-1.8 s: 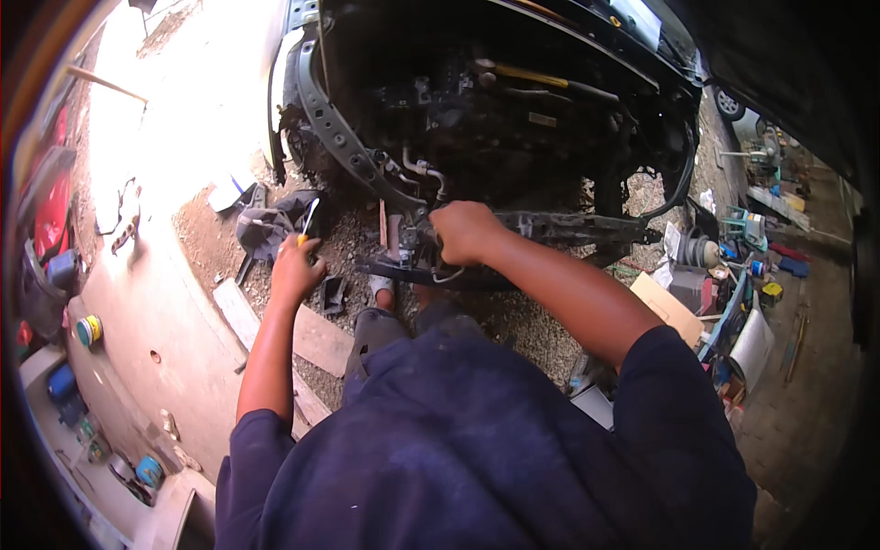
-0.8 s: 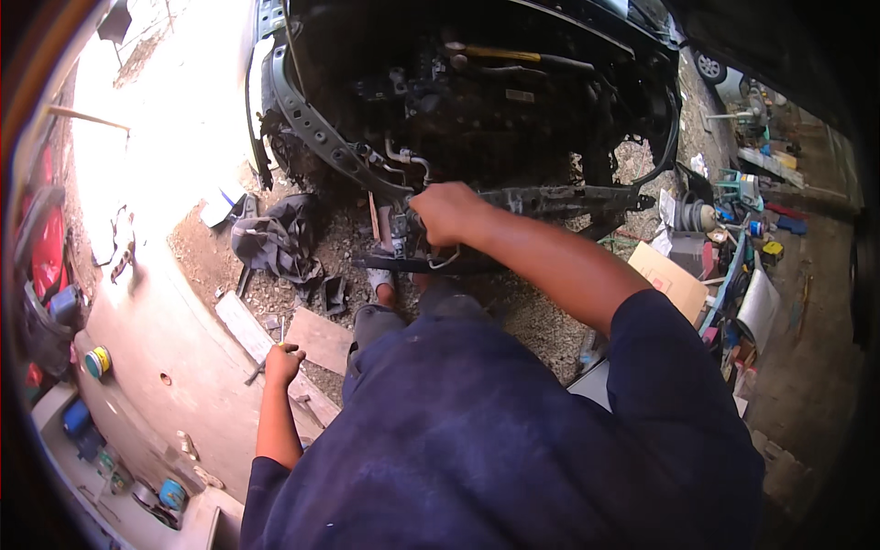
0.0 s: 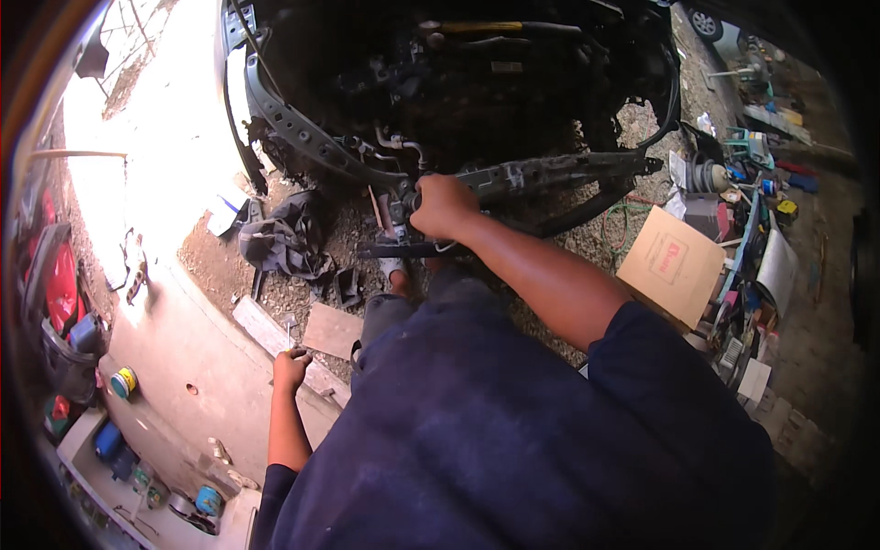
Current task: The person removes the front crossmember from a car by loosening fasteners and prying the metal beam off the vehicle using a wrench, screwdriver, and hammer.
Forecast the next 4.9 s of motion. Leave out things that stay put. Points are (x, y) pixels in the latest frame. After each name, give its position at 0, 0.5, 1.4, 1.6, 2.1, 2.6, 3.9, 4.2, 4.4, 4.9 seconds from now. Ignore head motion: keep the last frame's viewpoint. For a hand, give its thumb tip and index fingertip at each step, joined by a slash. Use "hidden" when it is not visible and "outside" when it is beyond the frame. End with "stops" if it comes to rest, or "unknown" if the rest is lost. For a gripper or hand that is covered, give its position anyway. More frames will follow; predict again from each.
yellow-handled screwdriver: (290, 349) (309, 339) (357, 311) (349, 309) (370, 292) (383, 269) hidden hidden hidden hidden
socket wrench with extension: (417, 201) (492, 262) (432, 298) (427, 297) (436, 292) (428, 289) (434, 278) (410, 283) (453, 275) (412, 278)
left hand: (312, 360)/(305, 355) (333, 358)/(319, 345) (374, 333)/(364, 330) (365, 329)/(354, 328) (402, 324)/(381, 313) (405, 274)/(394, 284) (414, 264)/(406, 267) (417, 261)/(408, 262) (424, 259)/(416, 267) (410, 267)/(403, 263)
right hand: (425, 213)/(423, 194) (481, 273)/(482, 252) (432, 288)/(429, 273) (426, 285)/(425, 271) (431, 275)/(430, 276) (432, 269)/(426, 279) (433, 278)/(434, 276) (430, 278)/(433, 279) (439, 271)/(431, 276) (427, 278)/(428, 280)

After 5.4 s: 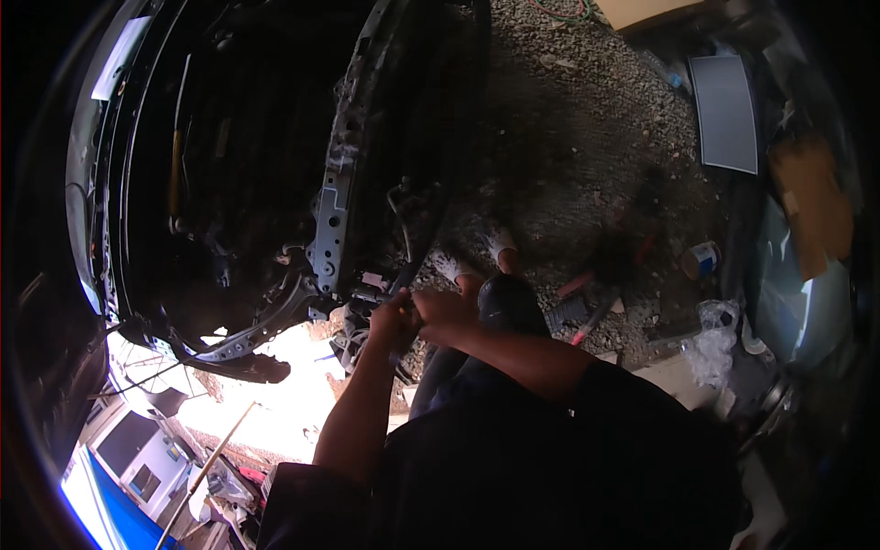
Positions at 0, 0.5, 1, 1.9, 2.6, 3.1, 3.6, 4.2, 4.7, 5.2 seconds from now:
yellow-handled screwdriver: hidden (406, 314) (403, 311) (398, 259) (418, 184) (344, 124) (391, 134) outside outside outside
socket wrench with extension: (415, 316) (433, 264) (421, 278) (669, 205) outside outside outside outside outside outside
left hand: (401, 289)/(411, 294) (399, 284)/(411, 290) (400, 284)/(408, 297) (410, 275)/(401, 277) (433, 187)/(416, 203) (374, 112)/(364, 131) (419, 125)/(400, 145) outside outside outside
right hand: (417, 308)/(424, 303) (421, 280)/(426, 284) (418, 288)/(422, 292) (666, 213)/(666, 205) outside outside outside outside outside outside

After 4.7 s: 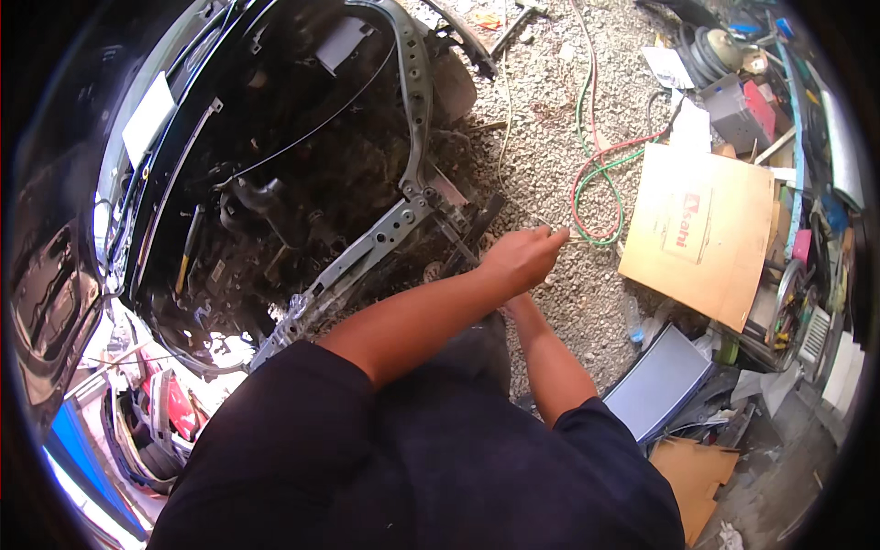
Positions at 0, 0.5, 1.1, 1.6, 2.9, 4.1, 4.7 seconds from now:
yellow-handled screwdriver: (553, 234) (378, 298) (335, 368) (356, 391) (351, 395) (339, 389) (348, 344)
socket wrench with extension: (470, 256) (497, 308) (448, 191) (384, 189) (431, 181) (413, 200) (448, 214)
left hand: (550, 259)/(559, 239) (386, 318)/(381, 292) (345, 375)/(337, 370) (364, 394)/(357, 391) (358, 396)/(353, 393) (347, 393)/(344, 392) (340, 336)/(340, 336)
right hand: (488, 264)/(481, 255) (496, 288)/(487, 293) (428, 201)/(449, 200) (394, 209)/(403, 183) (410, 182)/(427, 151) (423, 201)/(421, 192) (425, 210)/(439, 206)

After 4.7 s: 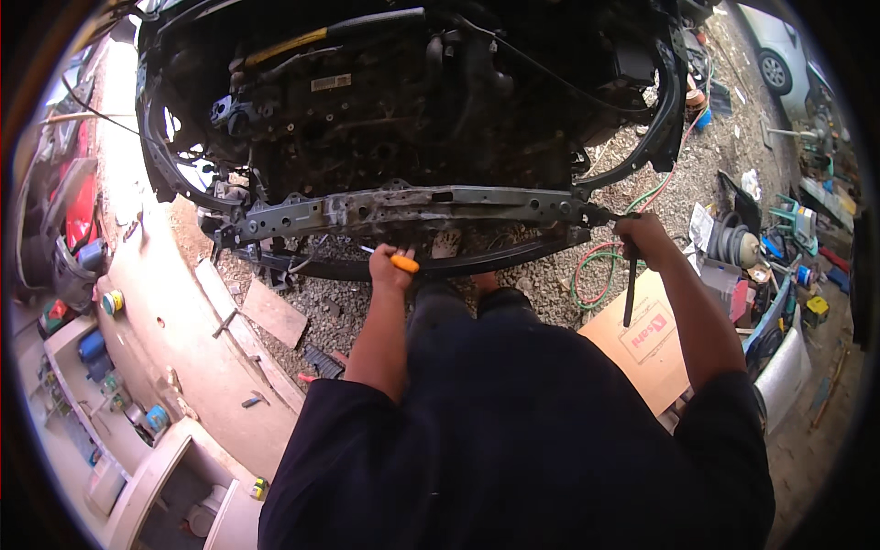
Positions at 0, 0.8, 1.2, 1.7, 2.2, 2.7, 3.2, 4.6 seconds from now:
yellow-handled screwdriver: (395, 258) (401, 274) (365, 293) (356, 326) (349, 333) (496, 179) (515, 190) (321, 228)
socket wrench with extension: (630, 245) (633, 250) (625, 245) (616, 218) (648, 203) (604, 220) (609, 219) (613, 215)
grey metal front crossmember: (410, 205) (410, 205) (410, 205) (410, 205) (410, 205) (424, 200) (429, 196) (421, 205)
left hand: (392, 245)/(390, 244) (400, 260)/(401, 252) (381, 290)/(384, 275) (373, 312)/(374, 296) (362, 318)/(365, 306) (488, 194)/(495, 183) (509, 199)/(505, 193) (340, 241)/(343, 230)

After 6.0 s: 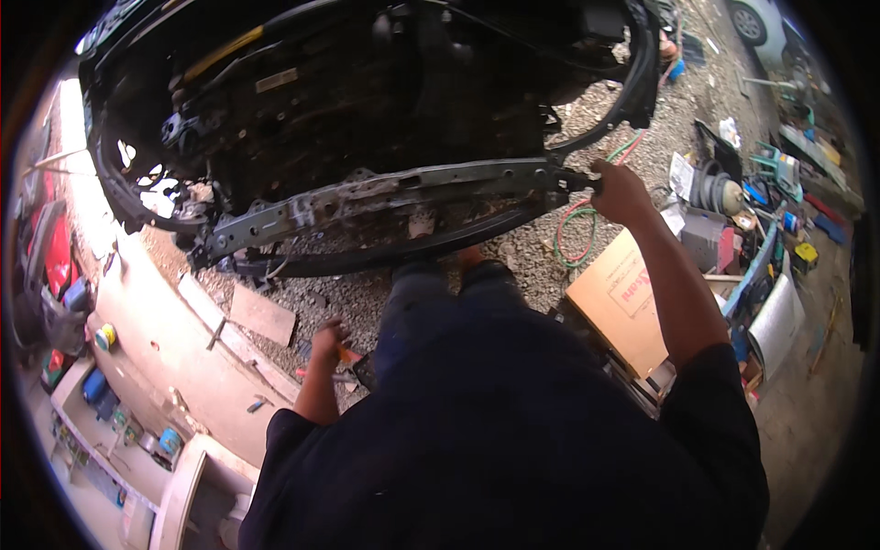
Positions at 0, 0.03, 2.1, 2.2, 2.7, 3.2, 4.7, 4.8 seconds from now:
yellow-handled screwdriver: (341, 352) (340, 357) (378, 344) (373, 365) (359, 444) (369, 468) hidden hidden
socket wrench with extension: (594, 184) (592, 184) hidden hidden hidden hidden (274, 346) (271, 345)
left hand: (342, 328)/(341, 314) (338, 333)/(338, 319) (386, 371)/(380, 361) (378, 400)/(373, 392) (367, 461)/(367, 458) (373, 477)/(374, 475) (206, 307)/(205, 302) (199, 284)/(197, 278)
right hand: (598, 192)/(600, 183) (595, 191)/(596, 179) (547, 392)/(553, 383) (522, 363)/(526, 353) (543, 375)/(544, 359) (445, 420)/(437, 406) (274, 359)/(273, 346) (271, 357)/(271, 344)

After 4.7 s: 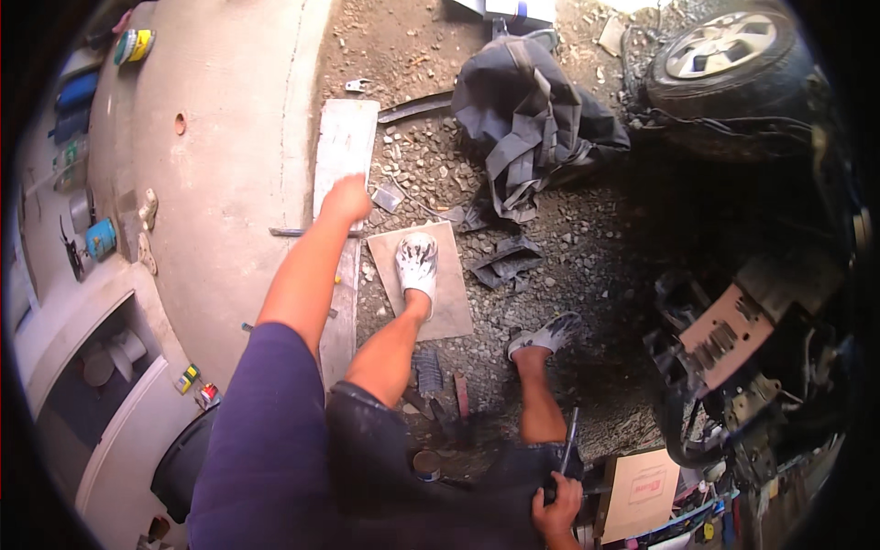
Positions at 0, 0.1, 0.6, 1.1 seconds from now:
socket wrench with extension: (558, 476) (558, 475) (553, 473) (547, 502)
left hand: (355, 194)/(355, 178) (379, 140)/(381, 124) (355, 168)/(348, 154) outside/(287, 547)
right hand: (542, 491)/(555, 474) (542, 488)/(556, 471) (539, 485)/(550, 469) (530, 518)/(546, 500)

